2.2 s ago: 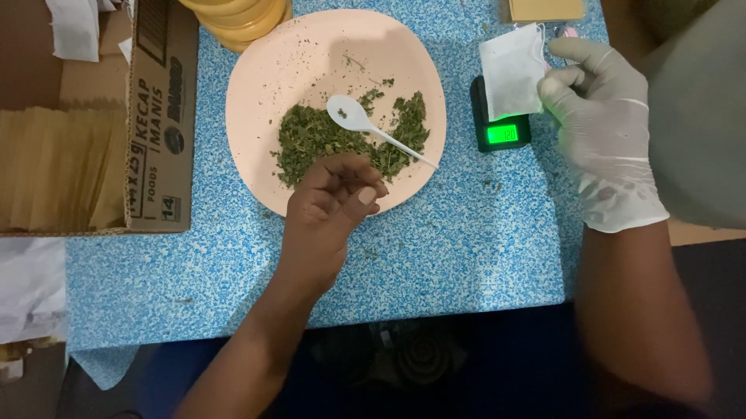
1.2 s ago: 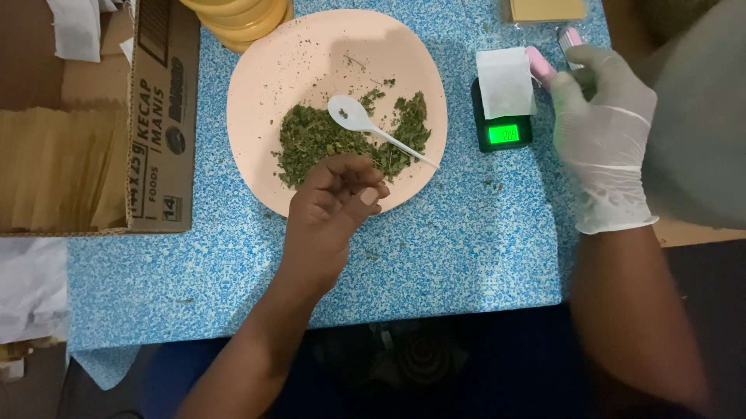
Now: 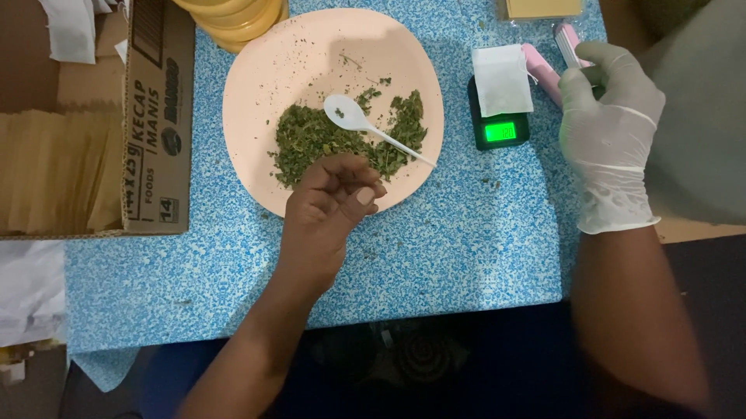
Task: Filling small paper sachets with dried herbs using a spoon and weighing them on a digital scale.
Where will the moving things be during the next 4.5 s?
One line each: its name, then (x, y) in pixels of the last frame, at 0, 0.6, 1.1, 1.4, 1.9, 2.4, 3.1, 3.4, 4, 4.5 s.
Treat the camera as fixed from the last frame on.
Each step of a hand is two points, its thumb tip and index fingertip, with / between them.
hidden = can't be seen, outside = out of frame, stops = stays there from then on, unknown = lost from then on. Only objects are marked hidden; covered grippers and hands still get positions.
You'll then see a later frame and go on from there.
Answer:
white paper sachet: (502, 80) (502, 80) (500, 84) (496, 71) (338, 184) (307, 155) (309, 156) (307, 155) (304, 153) (317, 158)
left hand: (369, 193)/(363, 166) (360, 187)/(358, 164) (354, 189)/(348, 161) (353, 188)/(348, 167) (351, 203)/(353, 166) (316, 173)/(311, 138) (319, 172)/(315, 140) (317, 173)/(313, 141) (315, 172)/(311, 139) (327, 174)/(324, 142)
right hand: (577, 68)/(578, 48) (534, 43)/(536, 4) (517, 39)/(478, 31) (523, 37)/(484, 5) (351, 150)/(300, 120) (528, 91)/(508, 68) (525, 97)/(508, 67) (525, 100)/(509, 69) (568, 92)/(550, 62) (544, 111)/(530, 82)

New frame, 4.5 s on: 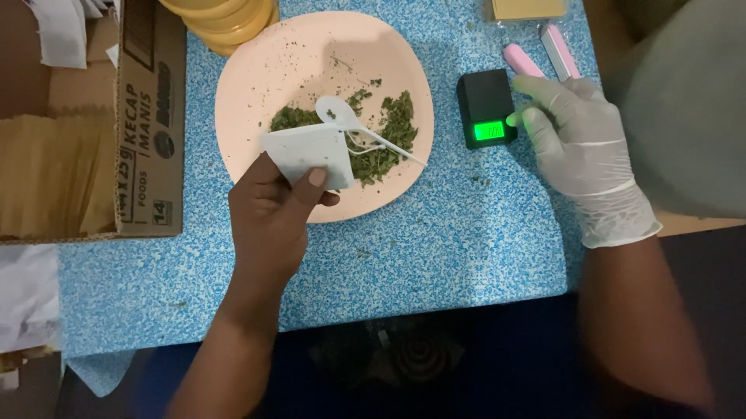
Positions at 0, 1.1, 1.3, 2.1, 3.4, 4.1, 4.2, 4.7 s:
white paper sachet: (310, 157) (358, 172) (357, 171) (371, 181) (495, 79) (487, 78) stops
left hand: (320, 172)/(316, 141) (365, 188)/(362, 156) (365, 184)/(362, 154) (389, 194)/(381, 169) (379, 196)/(379, 172) (369, 190)/(365, 167) (369, 190)/(366, 168) (353, 183)/(350, 161)
right hand: (531, 108)/(517, 81) (415, 174)/(413, 127) (416, 173)/(416, 135) (410, 180)/(386, 161) (530, 55)/(559, 2) (518, 58)/(527, 15) (521, 58)/(531, 15) (552, 37)/outside

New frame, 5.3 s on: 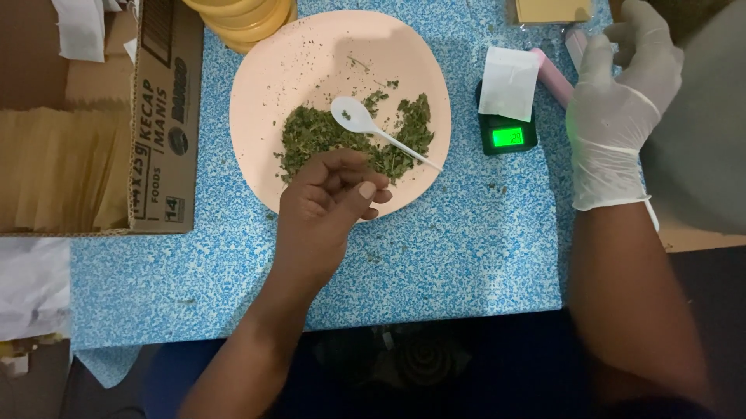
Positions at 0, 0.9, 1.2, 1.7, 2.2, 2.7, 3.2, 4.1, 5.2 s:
white paper sachet: (508, 84) (508, 84) (508, 84) (508, 84) (506, 83) (499, 82) (257, 158) (233, 154) (272, 170)
white plastic spoon: (372, 126) (372, 126) (372, 126) (372, 126) (372, 126) (372, 126) (371, 119) (370, 108) (329, 109)
left hand: (369, 185)/(365, 162) (368, 186)/(364, 163) (370, 185)/(366, 163) (369, 185)/(365, 163) (359, 184)/(357, 157) (292, 162)/(285, 134) (268, 178)/(258, 138) (193, 155)/(207, 155) (244, 165)/(257, 173)
right hand: (609, 39)/outside (604, 38)/(621, 3) (602, 38)/(619, 5) (582, 33)/(609, 3) (519, 52)/(506, 32) (515, 46)/(490, 12) (264, 128)/(195, 80) (391, 116)/(388, 108) (350, 104)/(361, 82)

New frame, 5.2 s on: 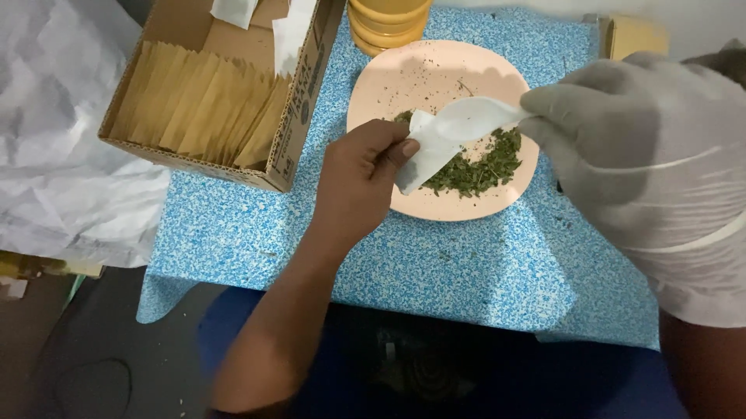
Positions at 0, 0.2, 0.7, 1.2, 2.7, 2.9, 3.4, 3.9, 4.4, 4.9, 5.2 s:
white paper sachet: (423, 151) (427, 150) (439, 151) (456, 145) (452, 147) (456, 148) (452, 151) (453, 151) (422, 121) (395, 109) (408, 118)
white plastic spoon: (504, 114) (523, 99) (495, 132) (508, 135) (511, 138) (511, 144) (507, 148) (508, 149) (529, 116) (483, 129) (470, 132)
left hand: (408, 141)/(413, 151) (409, 143)/(414, 148) (415, 147)/(427, 111) (430, 167)/(425, 117) (426, 164)/(429, 131) (426, 165)/(432, 131) (428, 165)/(430, 131) (425, 162)/(426, 129) (402, 149)/(394, 88) (396, 133)/(389, 111) (404, 132)/(405, 121)
right hand: (525, 114)/(534, 100) (542, 102)/(548, 83) (508, 123)/(531, 127) (516, 125)/(526, 123) (530, 139)/(528, 128) (525, 147)/(521, 132) (518, 153)/(513, 140) (517, 160)/(510, 140) (547, 119)/(539, 112) (494, 129)/(495, 129) (480, 136)/(486, 133)

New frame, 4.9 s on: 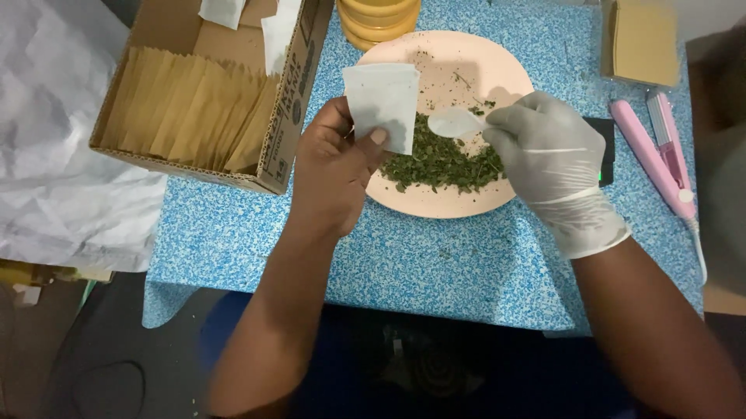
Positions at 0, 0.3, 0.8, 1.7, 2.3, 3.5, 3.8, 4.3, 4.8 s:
white paper sachet: (382, 107) (396, 116) (430, 132) (613, 118) (602, 126) (602, 126) (602, 126) (601, 125) (629, 105)
left hand: (383, 132)/(375, 109) (392, 131)/(393, 119) (428, 149)/(423, 136) (455, 172)/(457, 151) (454, 170)/(453, 144) (452, 171)/(448, 144) (453, 169)/(451, 146) (451, 170)/(448, 145) (454, 172)/(455, 154)
right hand: (488, 123)/(490, 122) (475, 130)/(481, 126) (448, 154)/(463, 119) (625, 137)/(654, 105) (651, 130)/(655, 111) (680, 123)/(689, 109) (679, 123)/(686, 109) (622, 132)/(635, 117) (655, 124)/(671, 97)

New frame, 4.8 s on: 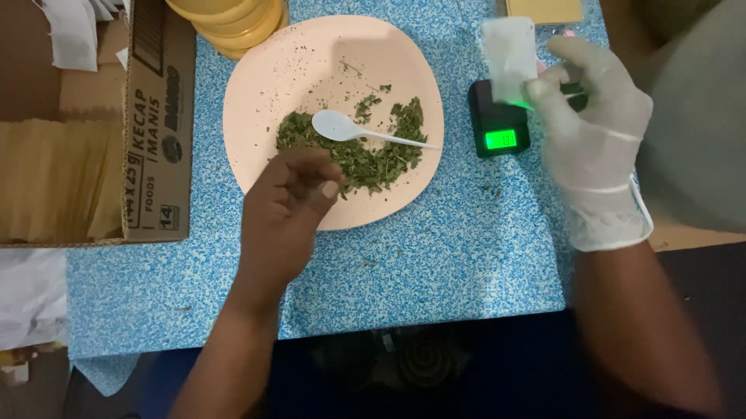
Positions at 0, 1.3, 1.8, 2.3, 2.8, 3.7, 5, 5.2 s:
white paper sachet: (511, 62) (312, 160) (310, 160) (304, 159) (306, 156) (319, 162) (550, 63) (529, 73)
left hand: (331, 184)/(330, 163) (323, 180)/(312, 145) (321, 182)/(310, 148) (317, 180)/(307, 147) (318, 179)/(308, 148) (330, 187)/(321, 153) (360, 197)/(361, 179) (361, 197)/(360, 182)
right hand: (545, 77)/(552, 43) (552, 115)/(503, 85) (546, 121)/(513, 84) (544, 114)/(511, 85) (550, 128)/(527, 101) (528, 119)/(518, 90) (570, 75)/(606, 25) (549, 86)/(580, 32)

